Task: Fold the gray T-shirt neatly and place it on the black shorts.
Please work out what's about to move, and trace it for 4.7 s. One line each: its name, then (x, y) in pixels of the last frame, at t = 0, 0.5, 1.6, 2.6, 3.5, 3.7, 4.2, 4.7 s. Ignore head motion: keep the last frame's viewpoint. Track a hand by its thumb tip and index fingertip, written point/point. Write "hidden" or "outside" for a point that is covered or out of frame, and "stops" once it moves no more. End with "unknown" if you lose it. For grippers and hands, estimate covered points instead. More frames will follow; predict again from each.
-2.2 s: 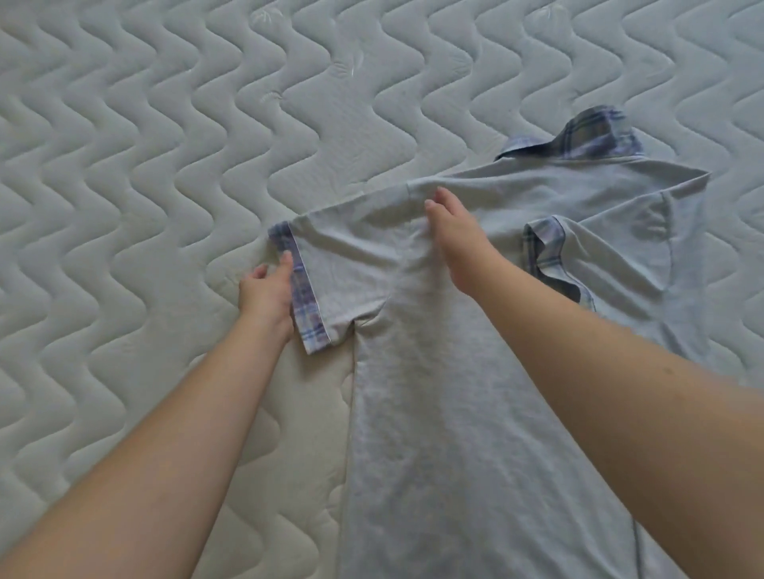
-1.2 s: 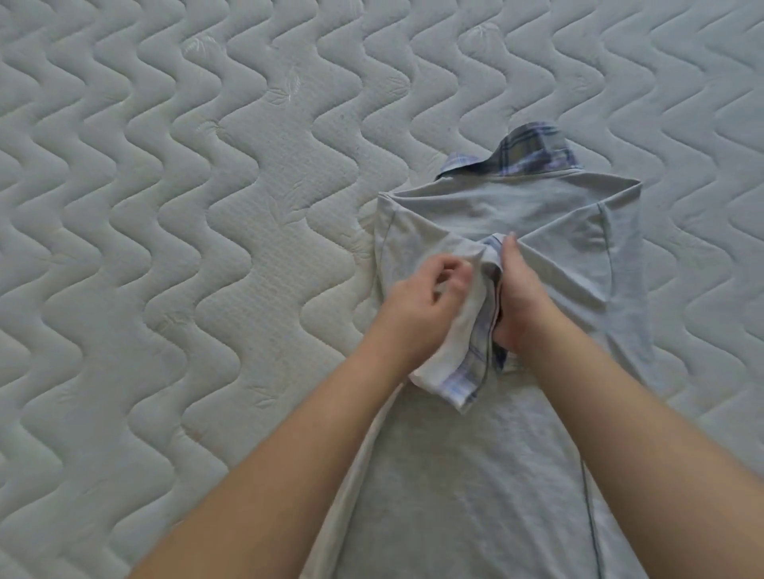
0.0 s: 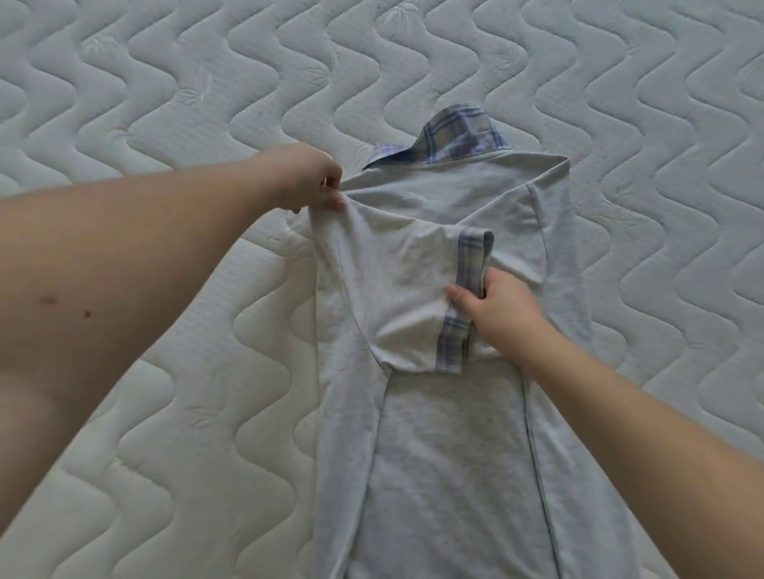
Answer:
gray T-shirt with plaid collar: (454, 382) (458, 383) (460, 383) (460, 418) (464, 422) (461, 423) (467, 420) (468, 401)
left hand: (344, 202)/(319, 197) (353, 212)/(337, 196) (325, 209)/(307, 206) outside outside outside (350, 565)/(338, 548) (350, 417)/(332, 399)
right hand: (445, 283)/(452, 291) (444, 300)/(451, 296) (456, 323)/(468, 366) (359, 506)/(355, 502) outside outside (428, 518)/(434, 510) (402, 411)/(408, 415)

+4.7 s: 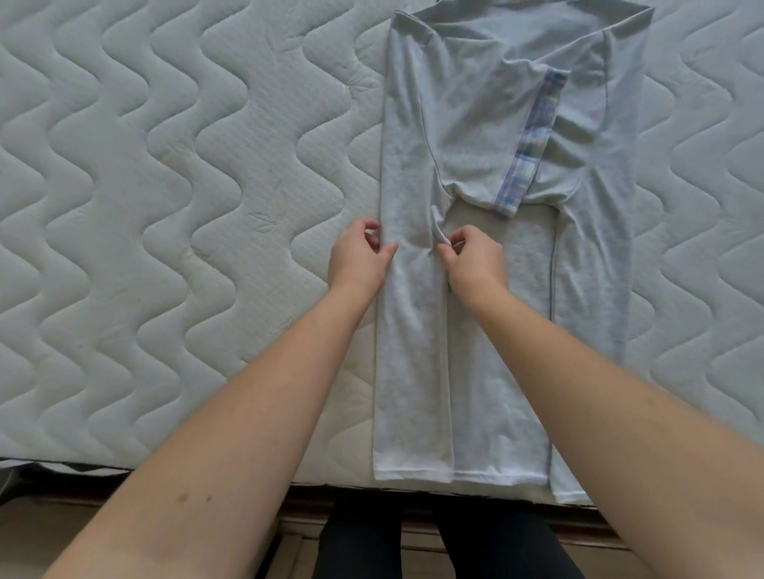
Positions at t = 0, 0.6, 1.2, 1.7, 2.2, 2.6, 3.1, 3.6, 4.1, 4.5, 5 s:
gray T-shirt with plaid collar: (504, 233) (512, 217) (509, 237) (508, 261) (510, 273) (509, 275) (509, 273) (508, 259) (507, 234) stops
left hand: (393, 242)/(378, 228) (391, 204)/(385, 201) (402, 287)/(395, 282) (417, 399)/(404, 382) (396, 441)/(397, 432) (400, 450)/(400, 452) (404, 442)/(399, 431) (377, 423)/(364, 422) (387, 282)/(371, 293) (391, 220)/(382, 216) (408, 45)/(420, 17)
right hand: (440, 243)/(444, 249) (465, 215)/(466, 224) (437, 309)/(446, 308) (441, 396)/(440, 406) (433, 471)/(421, 465) (427, 475)/(419, 474) (422, 479)/(412, 486) (464, 378)/(465, 387) (466, 290)/(458, 297) (533, 157)/(538, 151) (523, 102)/(545, 95)

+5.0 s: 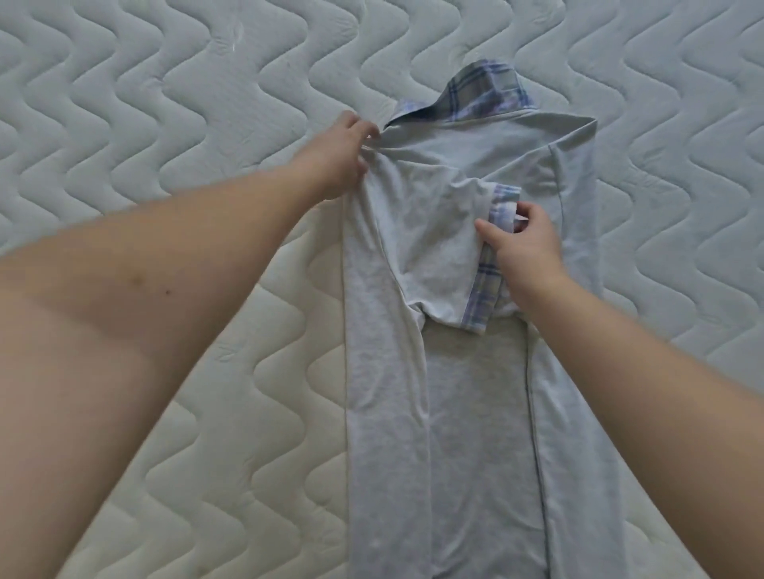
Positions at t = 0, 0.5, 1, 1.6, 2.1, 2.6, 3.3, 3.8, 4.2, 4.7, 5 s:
gray T-shirt with plaid collar: (475, 346) (476, 337) (472, 340) (472, 334) (477, 335) (479, 338) (475, 336) (474, 329) (468, 326) (467, 321) (470, 319)
left hand: (361, 165)/(371, 138) (374, 148)/(374, 143) (424, 177)/(407, 172) (484, 231)/(482, 223) (532, 285)/(536, 249) (505, 278)/(517, 268) (501, 298)/(501, 270) (530, 268)/(520, 218) (522, 297)/(521, 251) stops
right hand: (476, 220)/(500, 208) (454, 279)/(452, 263) (451, 279)/(443, 265) (552, 213)/(536, 211) (549, 210)/(543, 204) (550, 238)/(556, 243) (544, 272)/(564, 270) (544, 173)/(543, 141) (557, 172)/(573, 159) (586, 137)/(583, 121) (517, 198)/(527, 154)

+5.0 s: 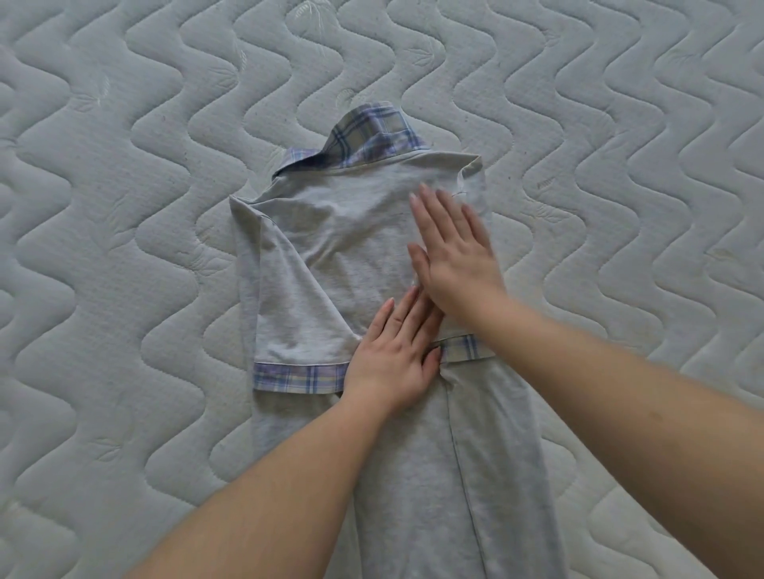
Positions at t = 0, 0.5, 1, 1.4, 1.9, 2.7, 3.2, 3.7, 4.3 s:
gray T-shirt with plaid collar: (388, 370) (393, 401) (399, 424) (399, 438) (404, 450) (404, 468) (403, 491) outside outside
left hand: (438, 342)/(435, 295) (432, 348)/(418, 296) outside/(358, 548) outside outside outside outside outside unknown
right hand: (417, 240)/(421, 195) (457, 335)/(465, 291) outside/(570, 535) outside outside outside outside outside outside

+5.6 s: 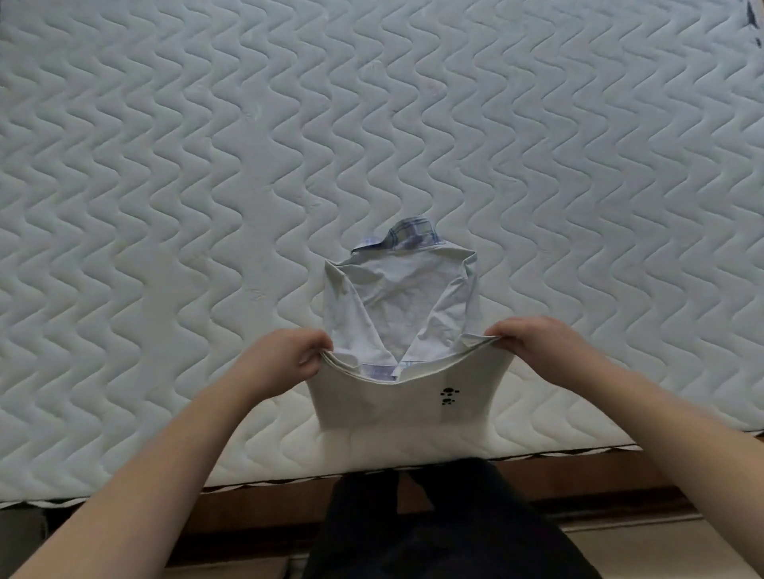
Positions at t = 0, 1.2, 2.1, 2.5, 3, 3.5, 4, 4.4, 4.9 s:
gray T-shirt with plaid collar: (403, 346) (403, 325) (402, 323) (400, 315) (403, 318) (402, 295) (393, 105) (397, 205) (402, 256)
left hand: (313, 356)/(328, 348) (346, 267)/(337, 265) (346, 283)/(343, 267) (338, 263)/(334, 257) (339, 271)/(334, 262) (336, 253)/(337, 250) (279, 118)/(279, 112) (326, 256)/(333, 248) (349, 331)/(342, 323)
right hand: (496, 340)/(485, 337) (461, 257)/(469, 252) (460, 283)/(469, 267) (464, 270)/(466, 256) (464, 267)/(471, 257) (472, 252)/(473, 246) (505, 108)/(509, 99) (479, 248)/(480, 242) (489, 326)/(476, 316)

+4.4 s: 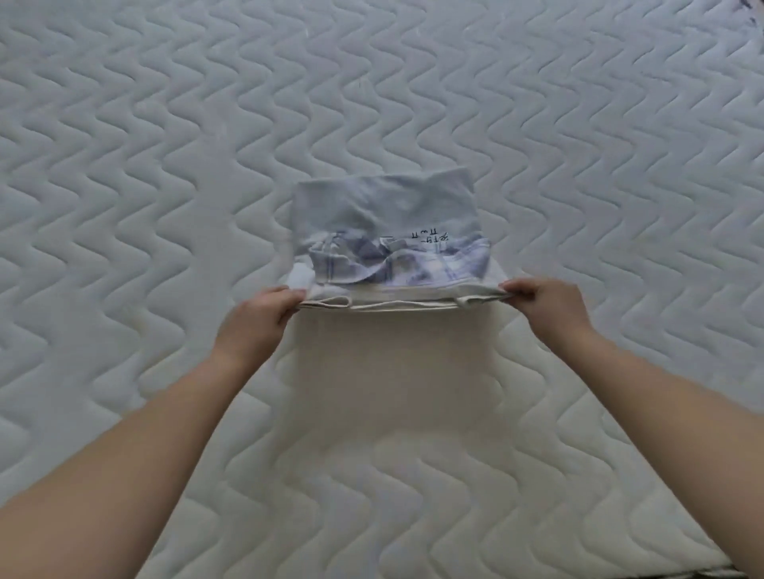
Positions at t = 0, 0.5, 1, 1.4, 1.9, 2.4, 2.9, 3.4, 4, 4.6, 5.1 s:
gray T-shirt with plaid collar: (392, 241) (397, 306) (397, 302) (396, 299) (396, 296) (397, 294) (395, 295) (397, 299) stops
left hand: (295, 308)/(305, 297) (326, 410)/(318, 396) (370, 344)/(370, 323) (379, 336)/(374, 331) (401, 355)/(402, 335) (407, 373)/(403, 371) (398, 349)/(393, 349) (358, 356)/(371, 347) (383, 405)/(367, 383) (365, 390)/(371, 396) (357, 373)/(354, 351)
right hand: (500, 297)/(500, 288) (514, 399)/(496, 385) (474, 321)/(484, 310) (456, 331)/(475, 305) (452, 358)/(440, 342) (460, 330)/(458, 331) (479, 334)/(479, 322) (491, 346)/(487, 347) (501, 332)/(492, 353) (468, 336)/(468, 330) (437, 352)/(437, 341)

